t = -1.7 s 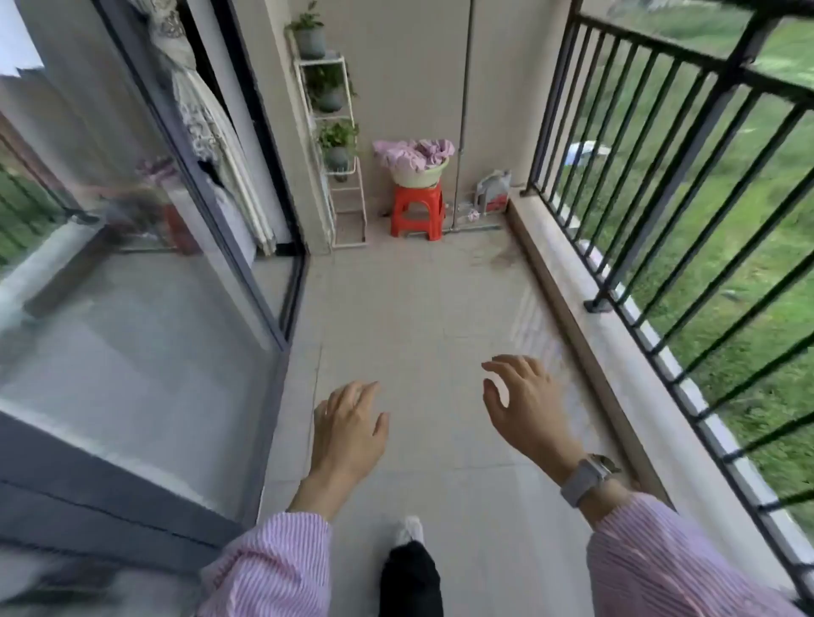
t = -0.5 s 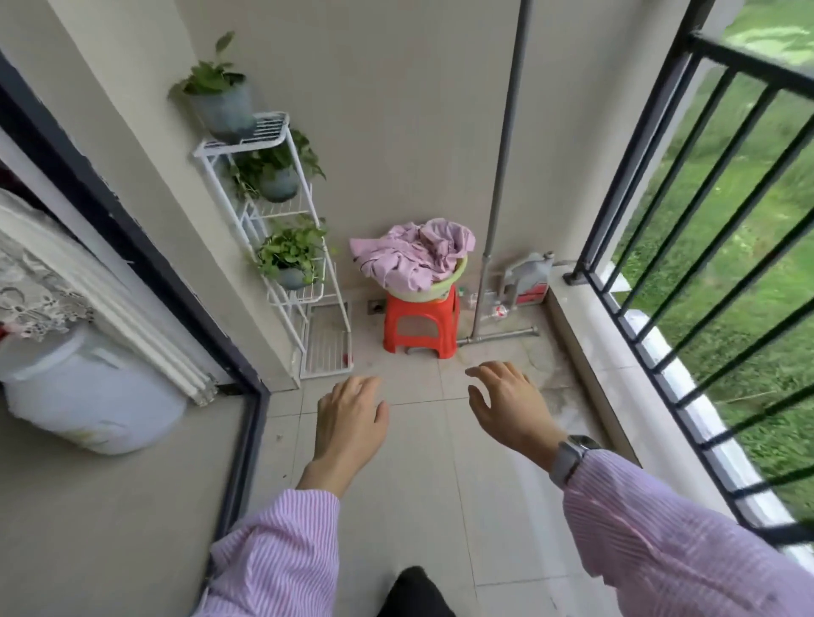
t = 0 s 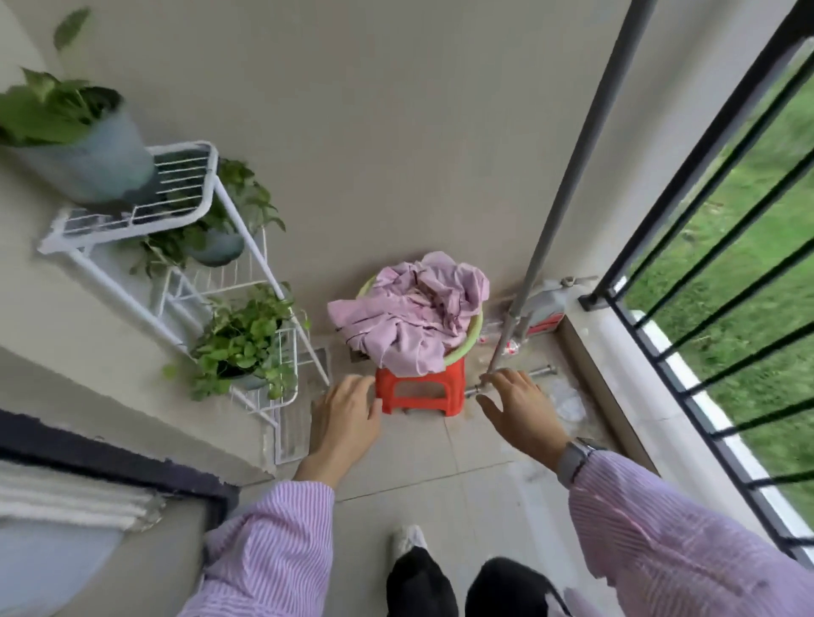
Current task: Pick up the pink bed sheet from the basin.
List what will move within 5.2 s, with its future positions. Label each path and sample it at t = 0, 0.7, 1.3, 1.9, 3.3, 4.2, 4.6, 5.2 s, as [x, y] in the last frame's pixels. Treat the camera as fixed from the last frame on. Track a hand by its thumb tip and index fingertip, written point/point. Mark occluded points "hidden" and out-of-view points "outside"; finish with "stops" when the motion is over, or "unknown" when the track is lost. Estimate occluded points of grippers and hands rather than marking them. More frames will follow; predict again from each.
pink floral bed sheet: [411, 313] [411, 313] [427, 301] [417, 303] [422, 297] [413, 302] [423, 292] [429, 285]
left hand: [374, 397]/[371, 376] [407, 276]/[405, 271] [431, 258]/[426, 274] [410, 274]/[415, 270] [417, 256]/[411, 254] [420, 258]/[414, 256] [444, 272]/[424, 245] [450, 270]/[424, 247]
right hand: [479, 397]/[482, 378] [447, 274]/[456, 252] [443, 284]/[444, 288] [434, 284]/[438, 276] [437, 267]/[436, 271] [437, 287]/[434, 276] [439, 261]/[442, 253] [445, 245]/[453, 240]

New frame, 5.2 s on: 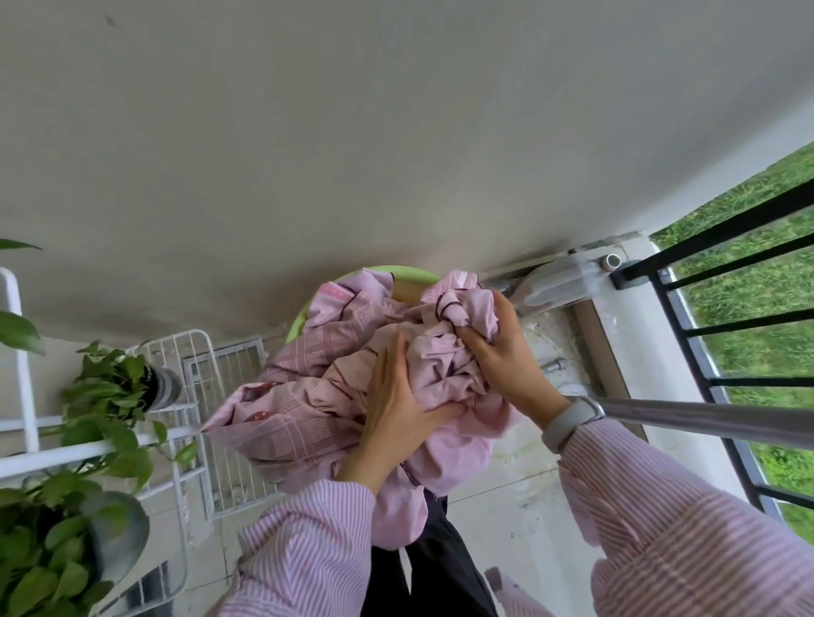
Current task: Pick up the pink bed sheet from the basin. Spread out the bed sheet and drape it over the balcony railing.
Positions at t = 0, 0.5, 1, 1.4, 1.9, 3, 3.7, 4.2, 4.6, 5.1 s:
pink floral bed sheet: [420, 382] [603, 274] hidden hidden hidden hidden hidden hidden hidden hidden
left hand: [470, 398]/[410, 321] outside unknown

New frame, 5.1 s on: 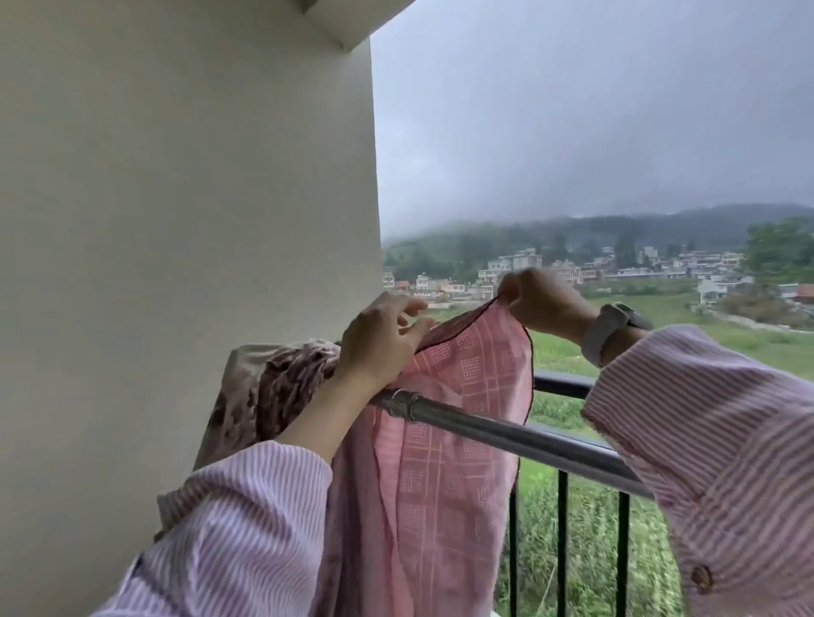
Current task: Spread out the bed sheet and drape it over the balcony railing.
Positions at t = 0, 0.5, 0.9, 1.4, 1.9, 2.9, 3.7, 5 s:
pink floral bed sheet: [394, 464] [345, 500] [327, 467] [339, 450] [322, 481] outside hidden hidden
left hand: [430, 316]/[427, 305] [339, 383]/[348, 382] [318, 325]/[327, 330] [354, 334]/[337, 328] [442, 384]/[436, 384] outside unknown
right hand: [512, 294]/[495, 297] [408, 388]/[393, 360] [370, 338]/[367, 344] [403, 332]/[414, 340] [452, 351]/[450, 350] outside unknown

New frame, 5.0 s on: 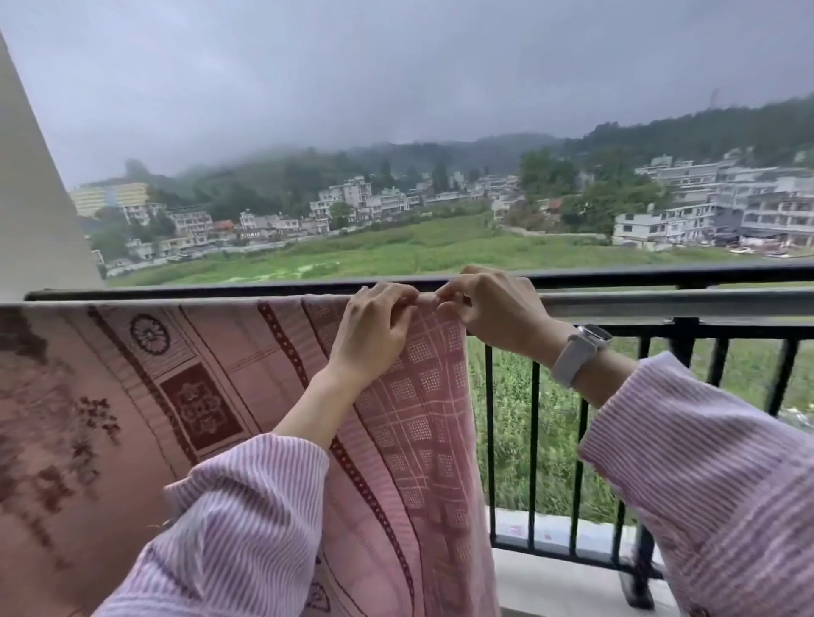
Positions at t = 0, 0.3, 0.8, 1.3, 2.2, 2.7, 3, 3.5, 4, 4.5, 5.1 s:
pink floral bed sheet: [216, 420] [243, 413] [215, 446] [84, 525] [84, 525] outside outside outside outside outside outside
left hand: [411, 305]/[415, 291] [441, 291]/[444, 281] [380, 323]/[371, 277] outside outside outside outside outside outside outside outside
right hand: [440, 301]/[439, 293] [477, 281]/[484, 279] [431, 341]/[423, 303] [82, 490]/[67, 459] outside outside outside outside outside outside outside

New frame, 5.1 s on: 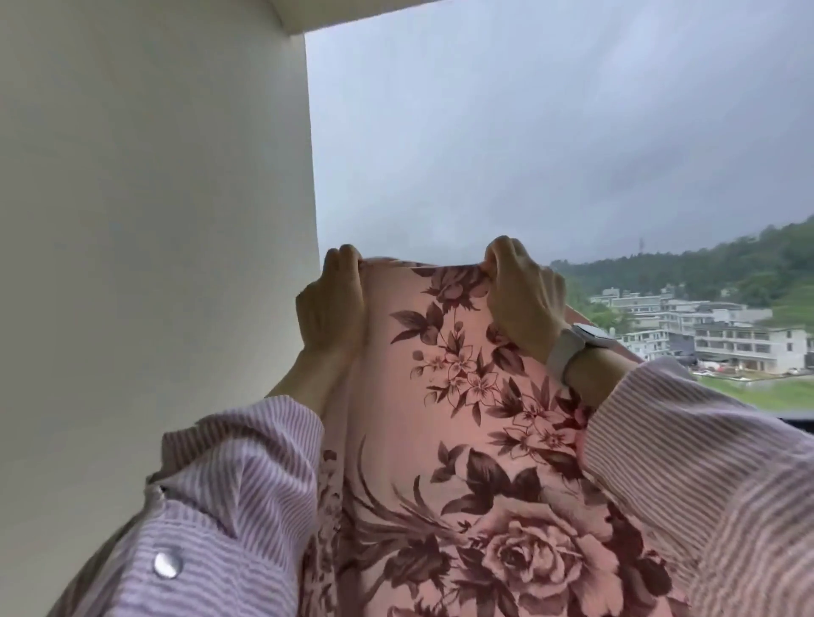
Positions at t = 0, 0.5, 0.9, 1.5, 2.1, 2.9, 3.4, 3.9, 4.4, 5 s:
pink floral bed sheet: [483, 458] [509, 588] outside outside outside outside outside outside outside outside
left hand: [353, 259]/[350, 266] [390, 446]/[371, 437] [349, 468]/[330, 447] [257, 440]/[264, 450] [323, 492]/[324, 478] [456, 471]/[440, 427] [615, 393]/[610, 378] [704, 426]/[685, 402] [462, 482]/[434, 455] [355, 555]/[325, 535]
right hand: [506, 268]/[493, 263] [494, 396]/[489, 401] [378, 458]/[365, 444] [317, 439]/[328, 434] [348, 449]/[348, 430] [515, 412]/[512, 411] [720, 375]/[697, 372] outside/[763, 390] [545, 495]/[524, 438] [399, 482]/[402, 470]

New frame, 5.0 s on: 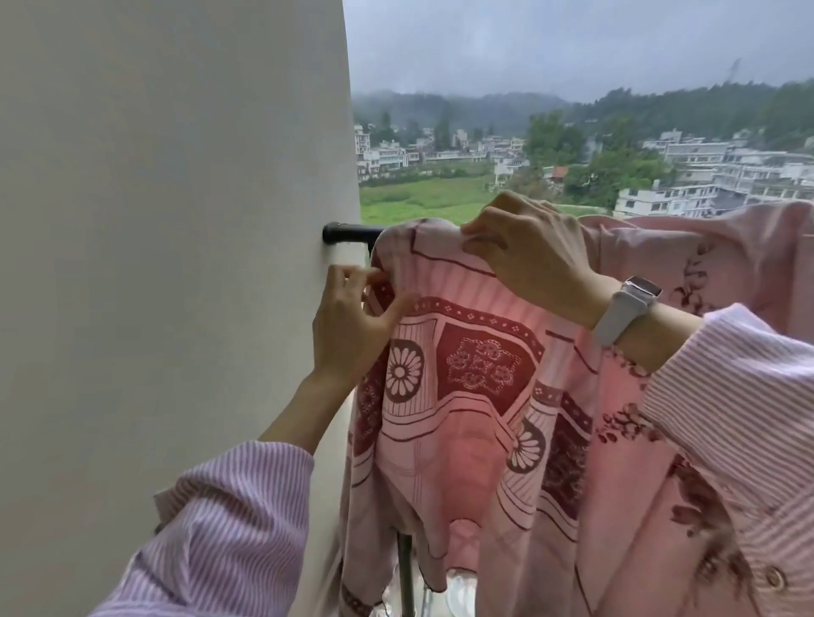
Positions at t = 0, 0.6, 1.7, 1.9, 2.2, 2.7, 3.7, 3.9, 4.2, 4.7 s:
pink floral bed sheet: [560, 413] [512, 339] [494, 343] [497, 353] [527, 374] [539, 343] [752, 400] outside outside outside
left hand: [418, 292]/[387, 281] [385, 113]/[372, 119] [344, 118]/[346, 114] [393, 181]/[384, 165] [384, 263]/[385, 251] [443, 127]/[438, 126] [758, 233]/[719, 223] outside/[812, 236] outside outside
right hand: [462, 234]/[463, 228] [487, 121]/[489, 129] [479, 114]/[468, 126] [494, 167]/[497, 176] [434, 225]/[436, 216] [553, 107]/[546, 111] outside outside outside outside

